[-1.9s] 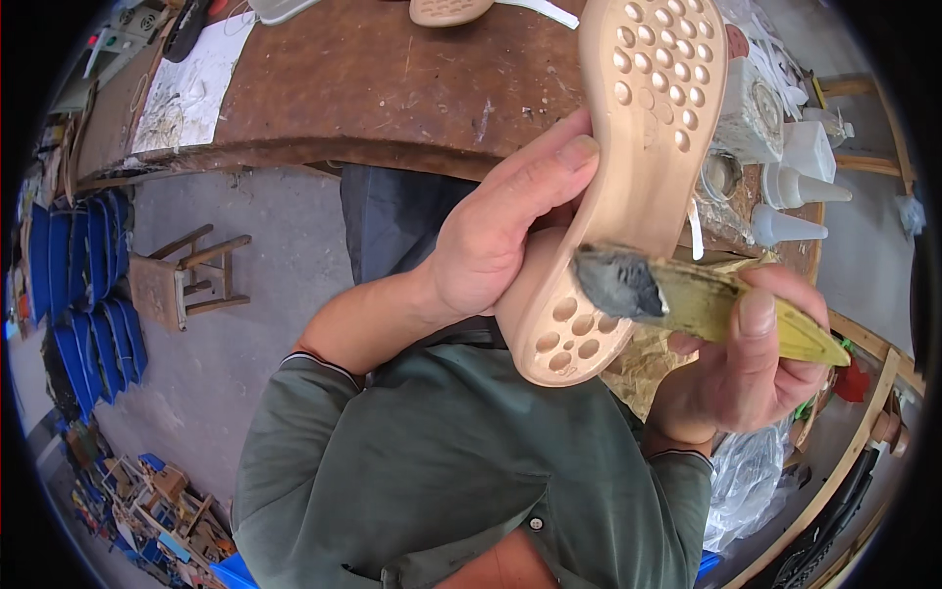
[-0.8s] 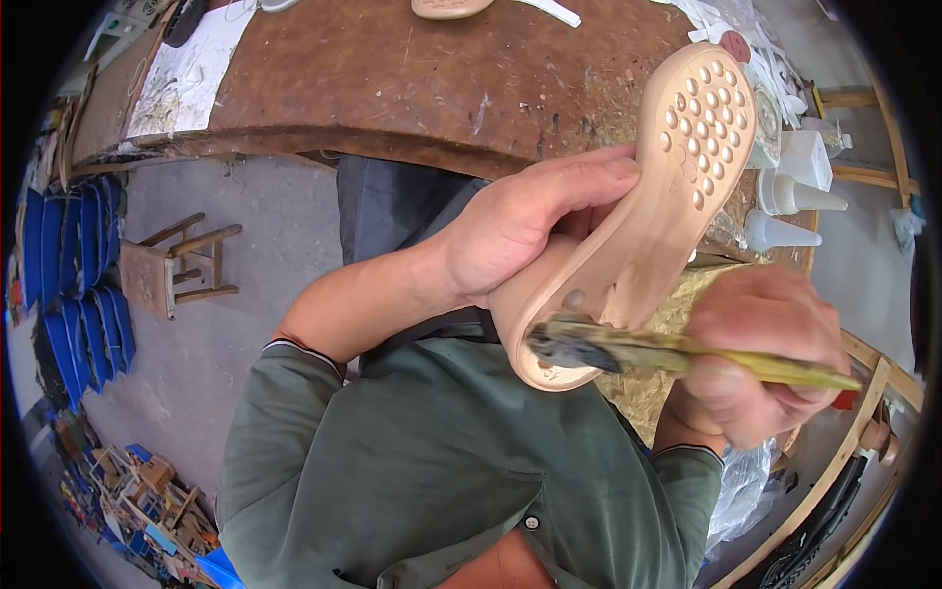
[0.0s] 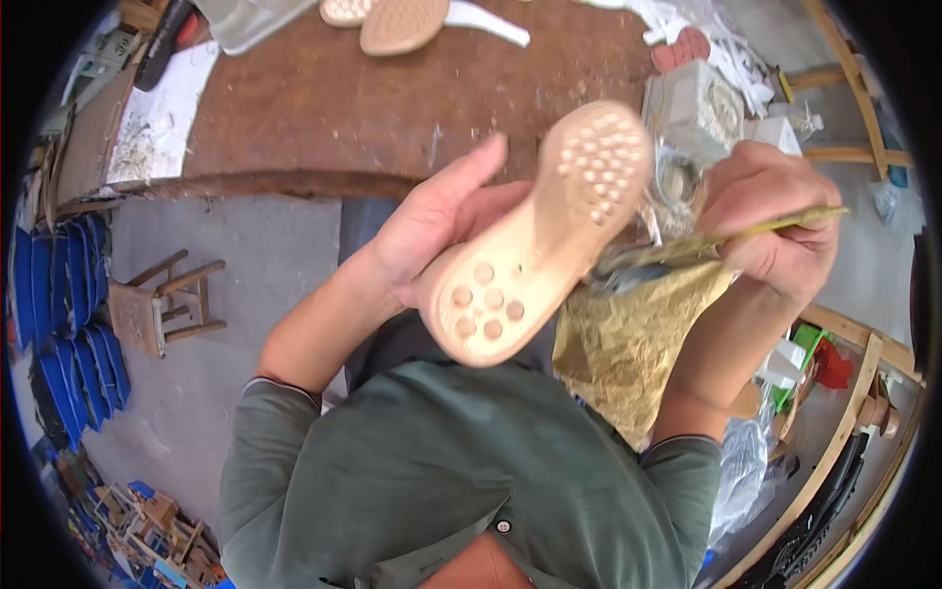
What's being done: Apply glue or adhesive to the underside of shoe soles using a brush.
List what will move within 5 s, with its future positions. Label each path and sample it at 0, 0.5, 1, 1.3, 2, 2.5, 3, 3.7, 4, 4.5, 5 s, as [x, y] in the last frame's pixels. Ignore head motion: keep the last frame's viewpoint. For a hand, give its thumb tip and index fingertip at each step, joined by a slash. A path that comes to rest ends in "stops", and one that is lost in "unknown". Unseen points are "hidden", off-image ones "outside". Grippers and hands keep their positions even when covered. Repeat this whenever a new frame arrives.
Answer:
yellow-handled glue brush: [709, 244] [715, 194] [739, 185] [748, 198] [725, 212] [723, 190] [699, 182] [715, 201] [736, 227] [747, 239] [781, 232]
beige heeled shoe sole: [537, 243] [408, 131] hidden hidden hidden hidden hidden hidden hidden hidden hidden
beige heeled shoe sole: [405, 21] [405, 21] [405, 21] [405, 21] outside [436, 84] [455, 125] [496, 141] [507, 178] [535, 232] [557, 245]
left hand: [493, 138]/[577, 210] [413, 223]/[364, 116] unknown
right hand: [728, 263]/[720, 226] [732, 187]/[732, 181] [747, 176]/[743, 197] [760, 192]/[753, 188] [739, 206]/[731, 195] [727, 179]/[723, 178] [697, 174]/[697, 173] [718, 191]/[715, 195] [745, 216]/[737, 209] [776, 237]/[772, 215] [811, 232]/[805, 210]

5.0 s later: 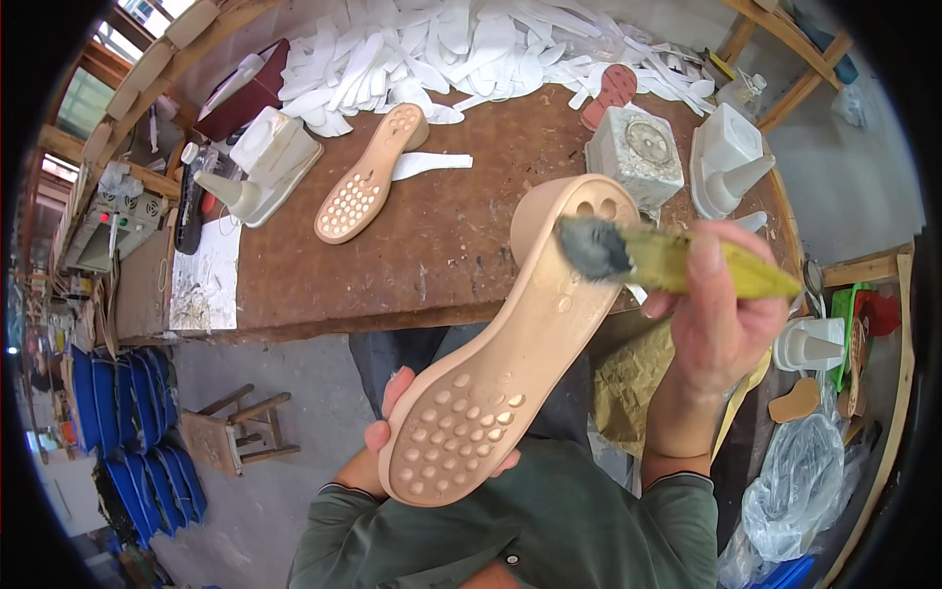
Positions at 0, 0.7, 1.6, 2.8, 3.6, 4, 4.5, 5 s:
yellow-handled glue brush: [671, 261] [543, 386] [502, 432] [517, 460] [477, 335] [495, 387] [679, 277] [664, 223]
beige heeled shoe sole: [515, 342] [517, 320] [500, 326] [521, 385] [447, 376] [422, 371] [450, 352] [501, 342]
left hand: [348, 452]/[444, 351] [367, 380]/[477, 312] [399, 372]/[443, 289] [504, 474]/[461, 329] [337, 326]/[450, 258] [331, 317]/[468, 253] [387, 288]/[471, 260] [473, 368]/[514, 352]
right hand: [700, 243]/[696, 221] [548, 400]/[568, 366] [516, 426]/[523, 394] [526, 473]/[509, 453] [486, 339]/[481, 309] [492, 398]/[503, 366] [690, 261]/[682, 246] [657, 214]/[661, 215]

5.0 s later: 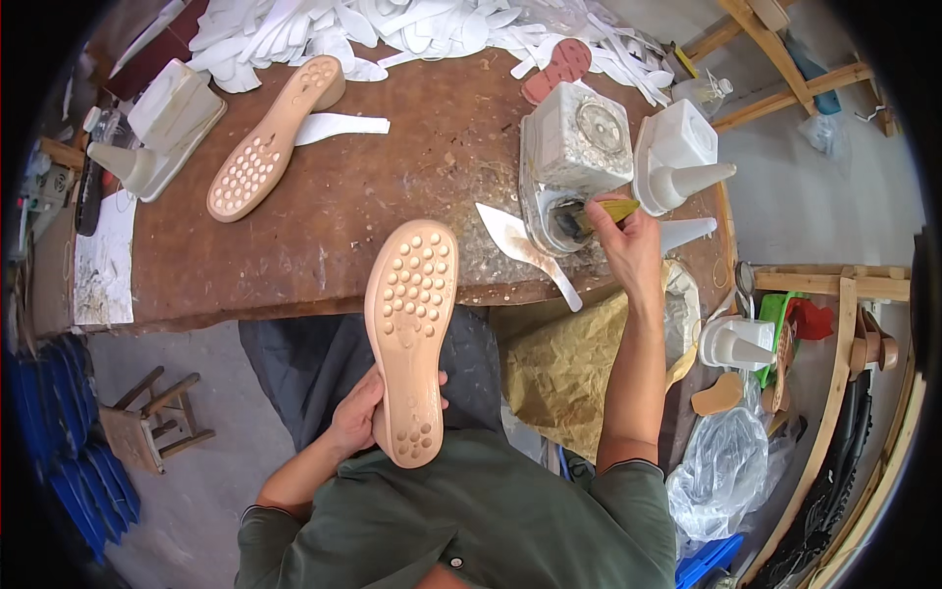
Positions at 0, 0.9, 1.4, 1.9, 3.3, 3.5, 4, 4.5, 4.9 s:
yellow-handled glue brush: [601, 215] [654, 271] [517, 321] [494, 421] [431, 501] [422, 509] [417, 524] [447, 463] [548, 237]
beige heeled shoe sole: [409, 339] [411, 310] [431, 352] [429, 350] [391, 356] [398, 361] [415, 384] [417, 402] [327, 308]
left hand: [379, 373]/[423, 350] [357, 339]/[414, 292] [359, 417]/[434, 341] [347, 415]/[417, 339] [320, 321]/[406, 286] [329, 318]/[411, 288] [367, 326]/[426, 334] [379, 344]/[431, 337] [242, 276]/[357, 271]
right hand: [594, 205]/[597, 206] [663, 256]/[651, 244] [540, 311]/[543, 273] [514, 437]/[528, 393] [432, 508]/[437, 474] [427, 517]/[424, 491] [417, 546]/[416, 500] [429, 497]/[411, 472] [565, 221]/[551, 200]

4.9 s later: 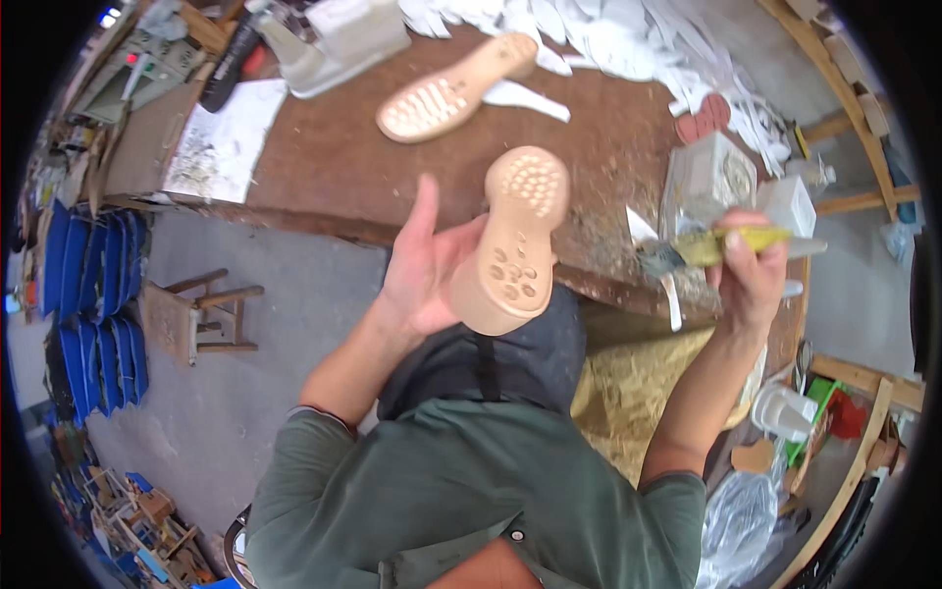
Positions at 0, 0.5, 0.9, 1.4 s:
yellow-handled glue brush: [712, 247] [730, 275] [738, 303] [743, 270]
beige heeled shoe sole: [515, 240] [525, 190] [614, 193] [564, 155]
left hand: [446, 179]/[547, 220] [552, 347]/[532, 256] [609, 364]/[627, 294] [580, 242]/[548, 172]
right hand: [730, 239]/[721, 221] [747, 267]/[737, 252] [752, 296]/[747, 279] [745, 257]/[743, 255]

